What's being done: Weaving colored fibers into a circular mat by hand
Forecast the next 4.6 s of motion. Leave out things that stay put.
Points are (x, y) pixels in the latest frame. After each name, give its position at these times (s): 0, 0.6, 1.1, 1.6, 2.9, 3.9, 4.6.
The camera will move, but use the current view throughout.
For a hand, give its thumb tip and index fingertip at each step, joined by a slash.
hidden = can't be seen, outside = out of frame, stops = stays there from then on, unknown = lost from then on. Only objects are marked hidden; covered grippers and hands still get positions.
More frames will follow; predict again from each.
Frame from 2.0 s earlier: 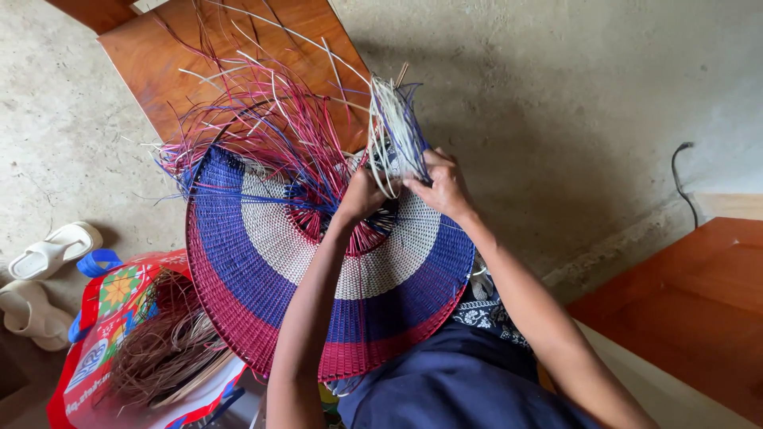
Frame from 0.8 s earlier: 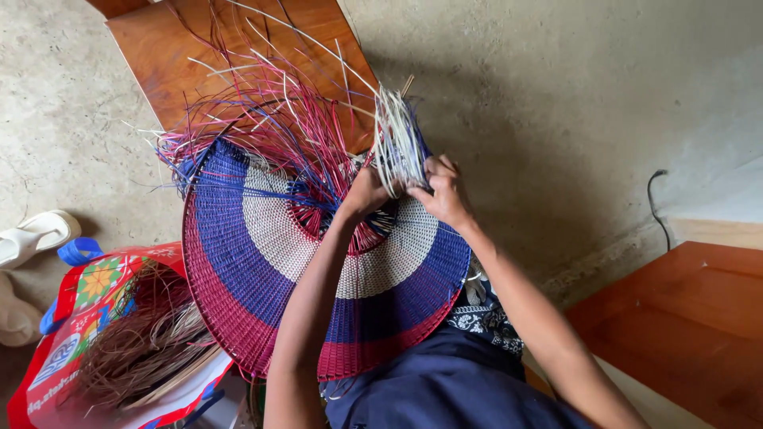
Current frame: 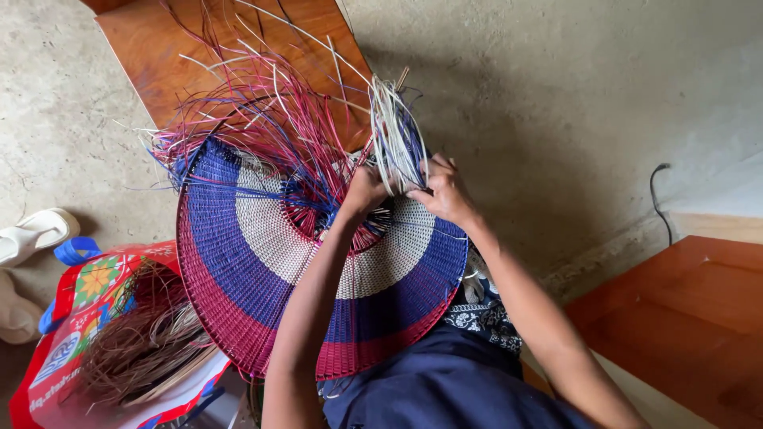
left hand: (407, 179)/(404, 182) (410, 183)/(401, 186) (413, 186)/(407, 186) (416, 188)/(411, 183) stops
right hand: (408, 189)/(419, 187) (401, 184)/(409, 181) (397, 165)/(409, 165) (415, 180)/(423, 181) (405, 165)/(410, 164) (411, 193)/(427, 195) (411, 190)/(422, 188)

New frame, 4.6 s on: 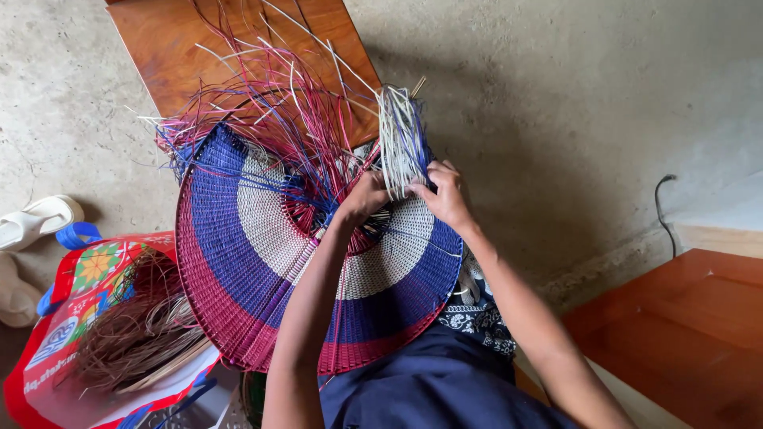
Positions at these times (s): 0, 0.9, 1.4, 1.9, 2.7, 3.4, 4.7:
right hand: (408, 189)/(419, 187) (407, 186)/(421, 186) (411, 173)/(416, 169) (418, 182)/(421, 181) (409, 170)/(415, 169) (410, 166)/(413, 163) (427, 173)/(432, 174)

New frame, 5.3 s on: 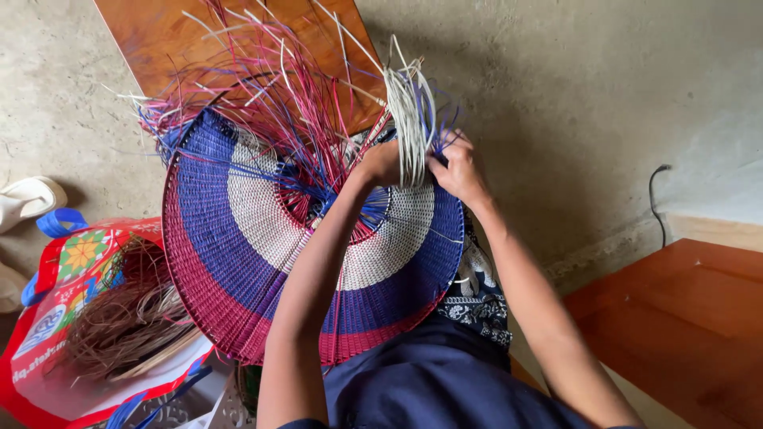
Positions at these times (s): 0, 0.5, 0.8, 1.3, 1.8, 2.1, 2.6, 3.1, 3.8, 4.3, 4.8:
left hand: (424, 167)/(413, 160) (426, 167)/(414, 160) (422, 172)/(410, 161) (420, 165)/(407, 158) (429, 164)/(419, 157) (426, 163)/(416, 159) (426, 167)/(416, 161) (422, 167)/(412, 158) (410, 149)/(412, 156) (411, 151)/(409, 152) (413, 162)/(406, 155)
right hand: (422, 157)/(432, 159) (429, 179)/(435, 177) (432, 178)/(437, 180) (424, 167)/(432, 165) (430, 172)/(435, 173) (425, 170)/(429, 168) (421, 153)/(426, 152) (422, 167)/(426, 161) (420, 142)/(427, 140) (428, 168)/(433, 167) (427, 173)/(431, 171)

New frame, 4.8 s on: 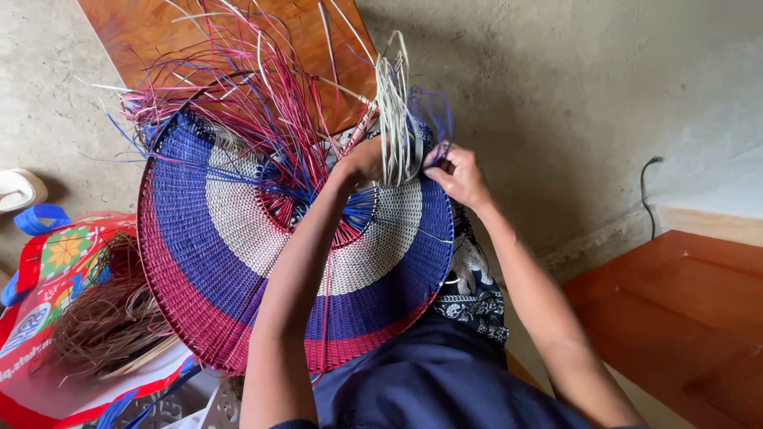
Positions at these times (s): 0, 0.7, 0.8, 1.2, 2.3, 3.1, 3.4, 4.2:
left hand: (408, 157)/(401, 150) (414, 158)/(411, 153) (417, 163)/(417, 153) (412, 168)/(402, 150) (395, 174)/(397, 156) (427, 184)/(409, 157) (387, 186)/(397, 157) (408, 162)/(400, 168)
right hand: (423, 170)/(426, 168) (418, 124)/(422, 127) (412, 114)/(417, 116) (416, 104)/(412, 88) (411, 143)/(417, 139) (422, 128)/(426, 126) (424, 165)/(420, 154) (418, 152)/(417, 150)

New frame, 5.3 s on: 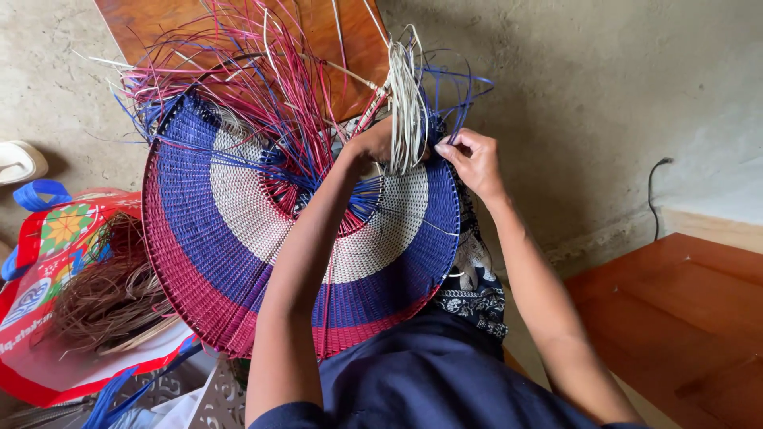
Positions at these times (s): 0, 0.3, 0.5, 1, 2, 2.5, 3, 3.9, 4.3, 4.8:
bundle of white and blue fibers: (408, 105) (408, 105) (408, 104) (409, 105) (414, 102) (413, 101) (415, 100) (414, 97) (420, 87) (426, 70)
left hand: (433, 150)/(422, 141) (426, 151)/(416, 144) (422, 149)/(413, 144) (415, 150)/(407, 149) (421, 158)/(424, 147) (428, 151)/(423, 144) (430, 151)/(430, 140) (426, 162)/(434, 145) (418, 132)/(409, 127) (440, 123)/(433, 120)
right hand: (435, 146)/(445, 152) (431, 154)/(438, 151) (430, 158)/(438, 156) (435, 152)/(441, 151) (433, 154)/(439, 155) (428, 159)/(435, 159) (433, 150)/(442, 150) (451, 130)/(443, 134) (420, 144)/(435, 118) (433, 132)/(440, 111)

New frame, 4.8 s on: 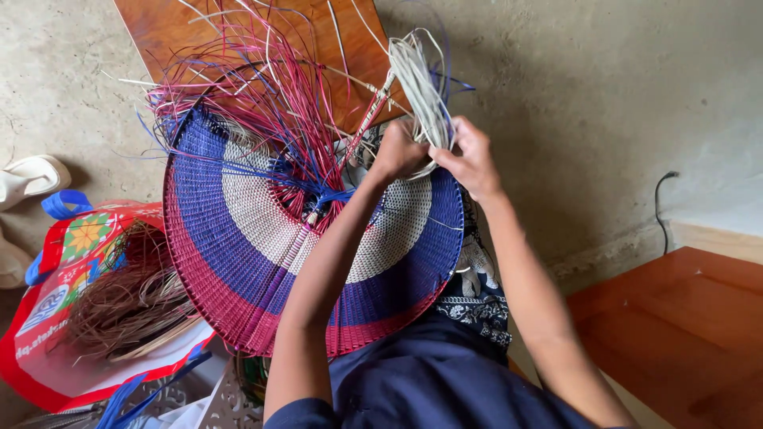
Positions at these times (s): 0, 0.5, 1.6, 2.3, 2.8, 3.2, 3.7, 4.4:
bundle of white and blue fibers: (422, 95) (431, 80) (494, 103) (507, 128) (458, 104) (446, 107) (408, 142) (434, 89)
left hand: (437, 144)/(430, 141) (442, 117)/(439, 112) (454, 89)/(448, 77) (392, 53)/(384, 36) (498, 203)/(464, 138) (496, 215)/(474, 165) outside (491, 211)/(473, 169)
right hand: (429, 152)/(435, 132) (438, 169)/(445, 157) (502, 215)/(489, 187) (556, 252)/(538, 259) (454, 198)/(436, 197) (439, 214)/(435, 216) (434, 266)/(424, 262) (415, 228)/(404, 220)

